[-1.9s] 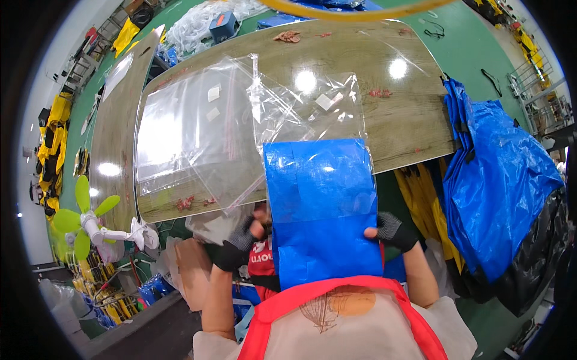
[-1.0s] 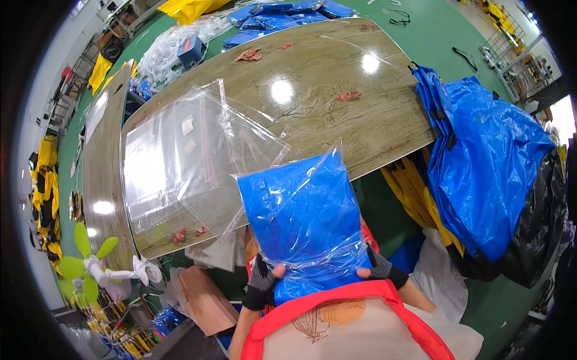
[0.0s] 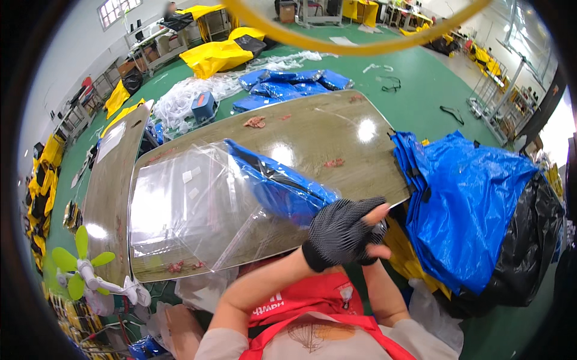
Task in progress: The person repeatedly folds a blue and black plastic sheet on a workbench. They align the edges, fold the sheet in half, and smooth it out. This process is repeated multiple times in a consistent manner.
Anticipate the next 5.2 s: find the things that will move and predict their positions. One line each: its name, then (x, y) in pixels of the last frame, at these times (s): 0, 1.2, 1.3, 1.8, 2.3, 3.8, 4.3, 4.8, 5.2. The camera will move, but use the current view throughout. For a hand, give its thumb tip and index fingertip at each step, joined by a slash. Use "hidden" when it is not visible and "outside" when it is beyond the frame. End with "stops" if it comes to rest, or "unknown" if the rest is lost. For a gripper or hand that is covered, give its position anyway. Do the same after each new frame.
folded blue plastic sheet: (287, 187) (307, 174) (300, 174) (295, 247) (301, 249) (295, 248) (293, 238) (296, 241) (310, 251)
clear plastic bag: (284, 189) (304, 182) (299, 178) (293, 241) (299, 241) (295, 242) (293, 238) (296, 241) (310, 251)
left hand: (378, 252)/(375, 209) (257, 187)/(259, 152) (220, 169)/(240, 159) (232, 176)/(242, 182) (250, 185)/(256, 184) (235, 175)/(246, 178) (228, 215)/(234, 214) (254, 202)/(252, 173) (297, 235)/(276, 206)
right hand: (370, 236)/(359, 203) (395, 143)/(382, 137) (397, 140)/(386, 134) (330, 160)/(330, 162) (252, 181)/(256, 177) (324, 165)/(321, 170) (343, 198)/(334, 190) (346, 213)/(336, 201) (345, 218)/(344, 195)

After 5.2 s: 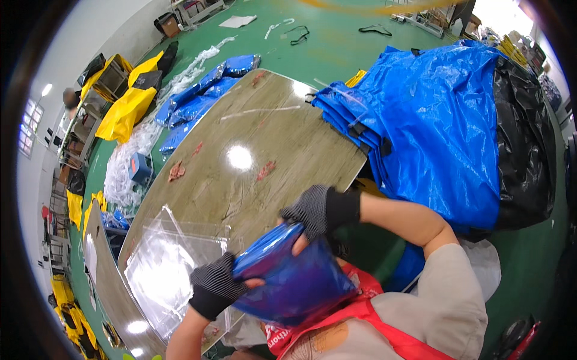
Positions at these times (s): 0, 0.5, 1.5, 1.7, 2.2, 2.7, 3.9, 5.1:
folded blue plastic sheet: (290, 277) (174, 111) (176, 125) stops
clear plastic bag: (290, 277) (174, 111) (176, 125) stops
blue and black plastic sheet: (446, 135) (437, 132) (208, 251) (215, 229) (245, 233) (246, 235) (267, 231) (241, 269)
left hand: (262, 285)/(229, 265) (154, 173)/(172, 164) (178, 299)/(152, 297) (245, 271)/(230, 247) unknown
right hand: (301, 239)/(288, 211) (321, 155)/(311, 148) (234, 126)/(232, 105) (210, 98)/(209, 86) (338, 185)/(325, 177) (315, 258)/(297, 249) (325, 215)/(324, 207) (297, 185)/(290, 174)

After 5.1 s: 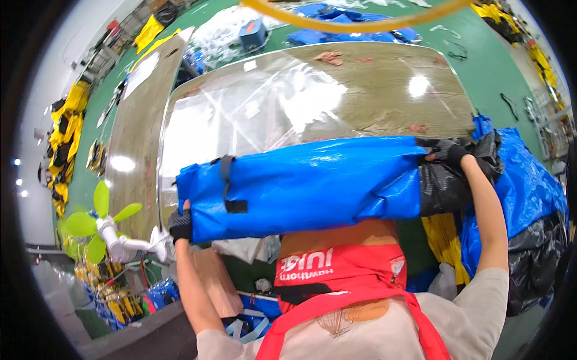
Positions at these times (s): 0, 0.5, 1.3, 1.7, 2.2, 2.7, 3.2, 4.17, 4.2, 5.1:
blue and black plastic sheet: (329, 184) (372, 175) (358, 172) (359, 166) (283, 182) (275, 182) (341, 167) (383, 168) (377, 186) (381, 202)
clear plastic bag: hidden hidden hidden hidden hidden hidden hidden (320, 125) (320, 125) (289, 107)
left hand: (184, 201)/(182, 212) (314, 175)/(303, 145) (405, 173)/(399, 135) (399, 176)/(392, 142) (172, 204)/(157, 205) (161, 209)/(173, 200) (379, 139)/(359, 117) (348, 200)/(360, 151) (380, 219)/(383, 167) (318, 90)/(316, 74)
right hand: (425, 160)/(422, 147) (425, 157)/(437, 142) (453, 146)/(464, 140) (437, 176)/(447, 152) (316, 220)/(322, 176) (267, 197)/(266, 166) (277, 203)/(277, 180) (419, 213)/(423, 181) (417, 213)/(423, 178) (414, 236)/(411, 222)

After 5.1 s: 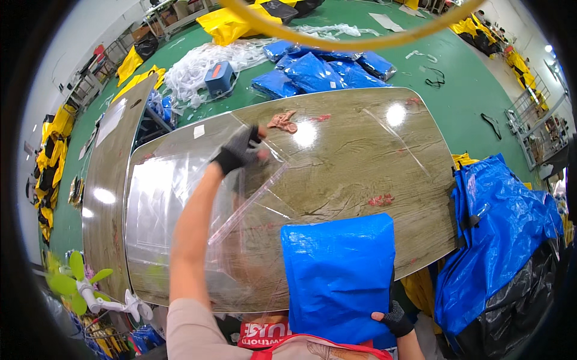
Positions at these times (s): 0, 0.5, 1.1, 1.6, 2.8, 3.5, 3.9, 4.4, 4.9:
blue and black plastic sheet: (340, 277) (366, 278) (355, 291) (281, 328) (284, 323) (299, 321) (297, 319) (299, 321) (288, 324)
clear plastic bag: (236, 180) (259, 252) (250, 247) (235, 248) (255, 236) (286, 258) (281, 253) (286, 252) (279, 282)
left hand: (265, 159)/(263, 139) (279, 274)/(279, 251) (266, 265)/(268, 247) (256, 300)/(254, 271) (275, 309)/(252, 285) (268, 324)/(263, 303) (252, 306)/(249, 291) (293, 313)/(284, 289) (244, 314)/(243, 287)
right hand: (373, 314)/(375, 292) (397, 315)/(400, 286) (395, 315)/(395, 286) (339, 250)/(336, 254) (333, 267)/(338, 258) (332, 320)/(336, 300) (326, 301)/(347, 265) (296, 320)/(302, 292) (331, 328)/(337, 295)

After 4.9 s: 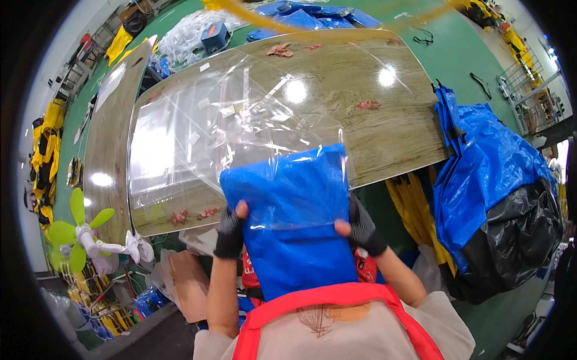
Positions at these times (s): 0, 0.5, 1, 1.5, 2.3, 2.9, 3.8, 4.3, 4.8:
blue and black plastic sheet: (293, 220) (307, 214) (304, 216) (335, 151) (374, 96) (398, 98) (347, 185) (332, 207) (330, 206)
clear plastic bag: (284, 162) (298, 171) (296, 192) (287, 144) (368, 96) (395, 106) (347, 183) (332, 200) (328, 198)
left hand: (248, 207)/(247, 191) (272, 239)/(271, 212) (282, 278)/(276, 246) (321, 211)/(310, 151) (355, 237)/(366, 207) (296, 85)/(301, 48) (248, 60)/(260, 72) (305, 139)/(291, 128) (279, 130)/(280, 133)
right hand: (337, 217)/(339, 187) (351, 178)/(345, 170) (386, 266)/(361, 233) (400, 192)/(420, 164) (462, 132)/(462, 115) (469, 98)/(457, 84) (439, 76)/(422, 81) (337, 122)/(346, 133) (325, 121)/(326, 119)

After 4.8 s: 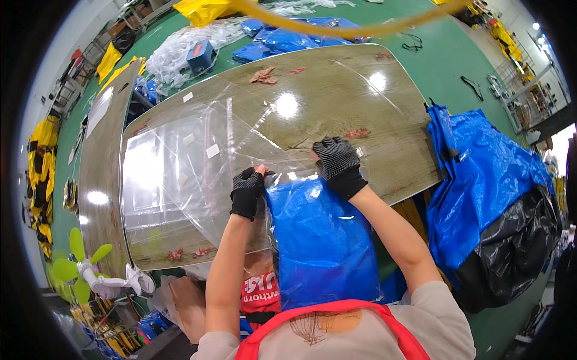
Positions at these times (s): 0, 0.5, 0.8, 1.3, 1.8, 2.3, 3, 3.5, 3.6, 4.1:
blue and black plastic sheet: (320, 241) (319, 237) (308, 231) (319, 217) (338, 231) (367, 257) (361, 18) hidden hidden hidden
clear plastic bag: (317, 234) (317, 230) (307, 223) (319, 214) (338, 231) (367, 257) (361, 18) hidden hidden hidden
blue and black plastic sheet: (487, 193) (487, 193) (487, 193) (487, 193) (487, 193) (487, 193) (464, 192) (369, 188) (363, 181) (306, 173)
thin clear adhesive backing strip: hidden (279, 152) (442, 72) (413, 108) (375, 150) (375, 150) hidden hidden hidden hidden
left hand: (264, 168)/(266, 169) (266, 154)/(274, 157) (233, 161)/(246, 159) (208, 172)/(222, 163) (224, 216)/(230, 202) (353, 245)/(331, 212) (310, 67)/(321, 83) (215, 142)/(205, 134) (185, 144)/(178, 138) (144, 194)/(131, 190)
right hand: (311, 156)/(312, 153) (289, 121)/(294, 117) (402, 89)/(398, 92) (395, 144)/(375, 142) (396, 205)/(391, 199) (387, 243)/(380, 203) (307, 216)/(304, 202) (233, 318)/(225, 310) (229, 293)/(225, 286) (425, 116)/(433, 105)

